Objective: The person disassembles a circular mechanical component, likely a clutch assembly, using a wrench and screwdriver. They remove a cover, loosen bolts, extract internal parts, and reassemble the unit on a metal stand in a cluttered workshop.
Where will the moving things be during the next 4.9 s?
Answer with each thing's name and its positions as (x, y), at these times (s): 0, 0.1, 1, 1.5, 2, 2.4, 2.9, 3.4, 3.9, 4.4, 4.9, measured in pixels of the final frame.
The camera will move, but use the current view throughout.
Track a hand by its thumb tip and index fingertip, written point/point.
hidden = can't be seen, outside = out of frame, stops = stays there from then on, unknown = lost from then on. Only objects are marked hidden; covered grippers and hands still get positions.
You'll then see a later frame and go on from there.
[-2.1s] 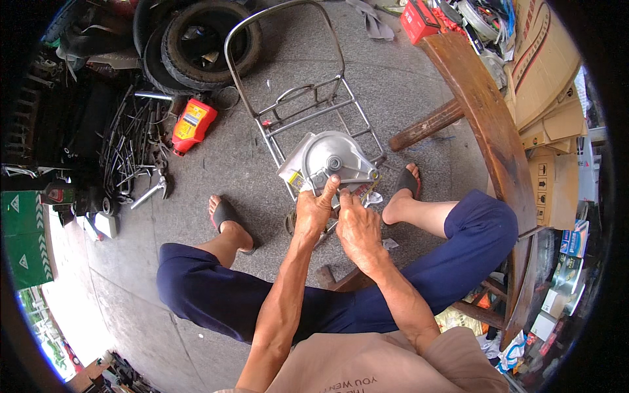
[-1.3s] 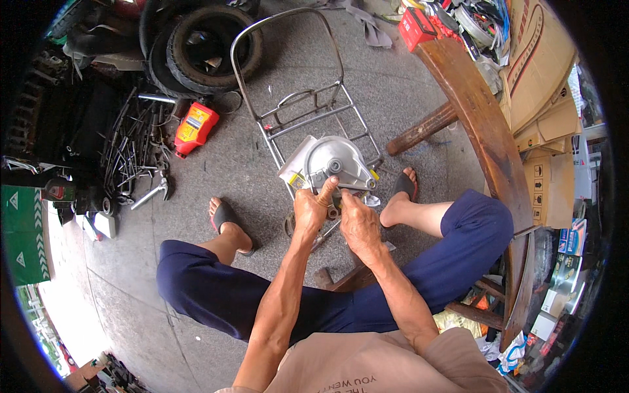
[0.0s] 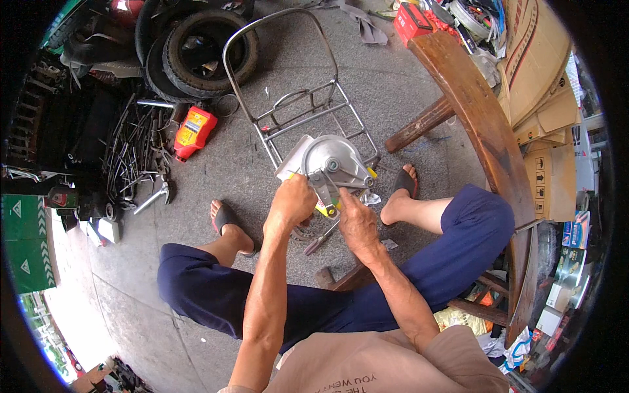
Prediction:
round silver drum brake backing plate: (333, 164) (333, 164) (332, 166) (334, 167) (332, 166) (332, 169) (337, 170) (359, 161) (352, 152) (332, 165) (337, 168)
long silver wrench: (332, 185) (333, 185) (330, 186) (333, 187) (336, 190) (336, 191) (350, 192) (380, 176) (372, 185) (361, 196) (345, 212)
short silver wrench: hidden hidden hidden hidden (306, 198) (307, 201) (310, 201) (339, 185) (344, 187) (350, 190) (359, 193)
left hand: (307, 189)/(304, 192) (309, 190)/(305, 194) (340, 184)/(329, 195) (346, 189)/(324, 202) (314, 183)/(317, 204) (329, 199)/(323, 211) (329, 198)/(325, 207) (348, 194)/(337, 191) (347, 176)/(343, 180) (327, 186)/(330, 188) (310, 179)/(324, 201)
right hand: (344, 206)/(344, 190) (345, 206)/(343, 191) (344, 210)/(342, 192) (344, 208)/(342, 197) (343, 204)/(344, 195) (343, 205)/(345, 204) (357, 200)/(356, 207) (383, 203)/(386, 200) (334, 212)/(343, 204) (326, 217)/(334, 212) (360, 221)/(358, 212)

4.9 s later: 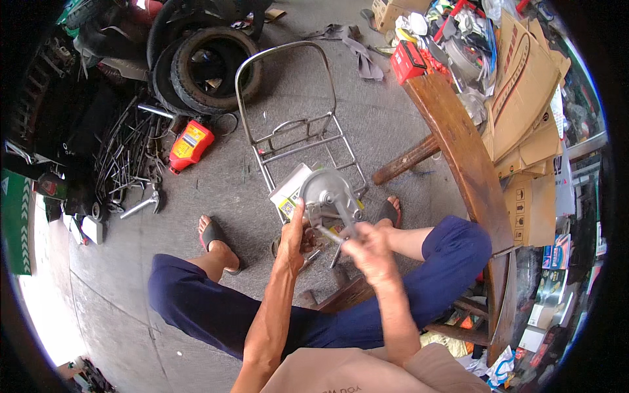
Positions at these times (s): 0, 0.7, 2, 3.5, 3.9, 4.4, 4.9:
round silver drum brake backing plate: (325, 195) (321, 190) (298, 214) (305, 204) stops
long silver wrench: (332, 235) (483, 169) (485, 184) stops
short silver wrench: (346, 218) (478, 164) (479, 172) stops
left hand: (301, 203)/(312, 225) (305, 206)/(310, 205) (288, 140)/(302, 150) (297, 230)/(296, 231) (289, 228)/(289, 227) stops
right hand: (346, 243)/(345, 235) (487, 184)/(489, 178) (311, 238)/(301, 242) (342, 226)/(348, 217) (337, 233)/(345, 228) (344, 226)/(349, 218) (343, 226)/(349, 217)

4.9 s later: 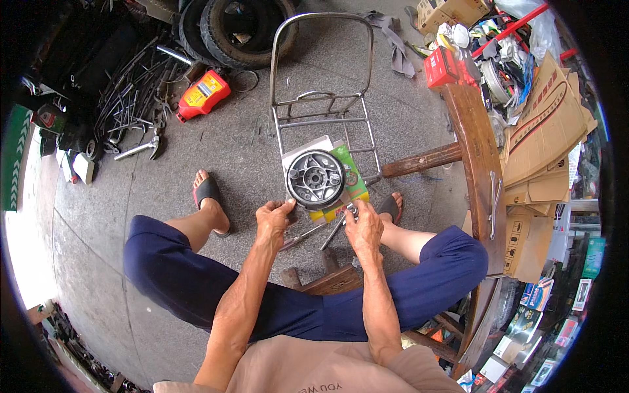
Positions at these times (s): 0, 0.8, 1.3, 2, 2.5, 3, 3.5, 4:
pair of curved brake shoes with springs: (278, 223) (278, 223) (278, 223) (271, 229) (239, 188) (321, 119) (321, 144) (333, 154)
left hand: (292, 200)/(287, 202) (294, 201)/(295, 204) (261, 193)/(264, 207) (277, 226)/(259, 219) (234, 182)/(236, 176) (311, 113)/(314, 87) (320, 142)/(321, 132) (311, 144)/(332, 157)
right hand: (347, 212)/(355, 205) (346, 210)/(351, 195) (371, 217)/(378, 201) (424, 211)/(428, 199) (411, 198)/(415, 184) (377, 125)/(345, 136) (334, 158)/(324, 158) (327, 203)/(327, 147)

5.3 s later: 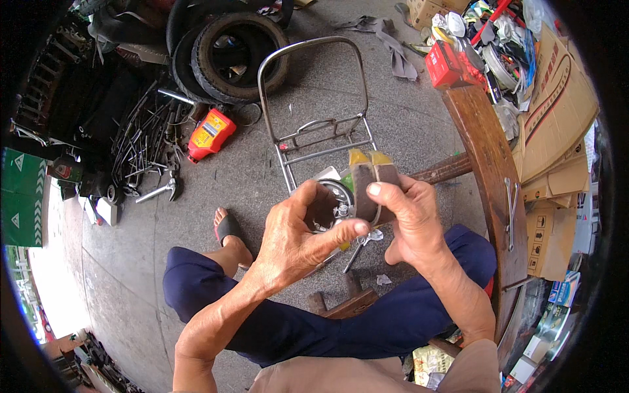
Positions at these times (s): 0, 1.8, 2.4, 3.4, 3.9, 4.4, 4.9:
pair of curved brake shoes with springs: (354, 193) (351, 227) (371, 205) (345, 216) (315, 239) (309, 239) (310, 227)
left hand: (367, 229)/(337, 212) (337, 210)/(330, 194) (363, 187)/(356, 178) (332, 186)/(330, 195) (300, 236)/(299, 232) (300, 230)/(301, 225) (299, 226)/(298, 223)
right hand: (375, 188)/(362, 185) (380, 205)/(365, 229) (375, 213)/(367, 201) (355, 219)/(363, 190) (332, 240)/(336, 227) (327, 250)/(317, 227) (324, 243)/(317, 224)

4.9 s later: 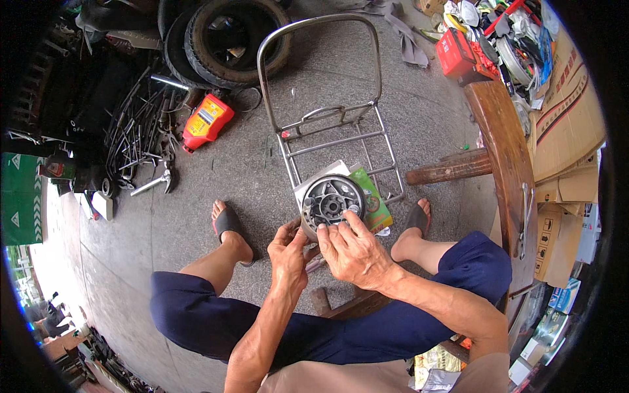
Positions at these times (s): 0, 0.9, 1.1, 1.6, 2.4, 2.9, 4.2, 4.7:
pair of curved brake shoes with springs: (316, 228) (316, 225) (319, 225) (324, 224) (323, 222) (327, 212) (323, 221) (324, 231)
left hand: (305, 226)/(303, 221) (303, 221)/(303, 221) (304, 220)/(306, 225) (303, 226)/(307, 229) (315, 220)/(311, 225) (314, 209)/(305, 207) (319, 229)/(306, 228) (318, 237)/(299, 235)
right hand: (332, 247)/(325, 227) (330, 243)/(324, 224) (332, 248)/(326, 228) (335, 248)/(327, 226) (344, 235)/(336, 217) (342, 222)/(341, 206) (296, 197)/(323, 197) (304, 197)/(328, 201)

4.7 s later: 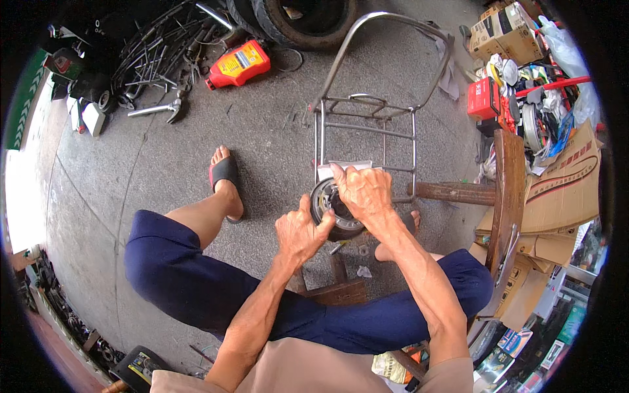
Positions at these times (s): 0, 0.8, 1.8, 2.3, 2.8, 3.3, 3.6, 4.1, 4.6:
left hand: (329, 211)/(307, 204) (328, 208)/(306, 199) (327, 213)/(304, 195) (324, 213)/(302, 193) (323, 213)/(301, 193) (324, 211)/(303, 191) (324, 212)/(303, 193) (322, 221)/(302, 195) (322, 223)/(304, 199)
right hand: (333, 168)/(350, 180) (320, 181)/(345, 182) (319, 181)/(333, 175) (321, 178)/(335, 169) (326, 167)/(344, 173) (320, 180)/(341, 177) (322, 175)/(341, 174) (328, 176)/(341, 164) (332, 194)/(346, 173)

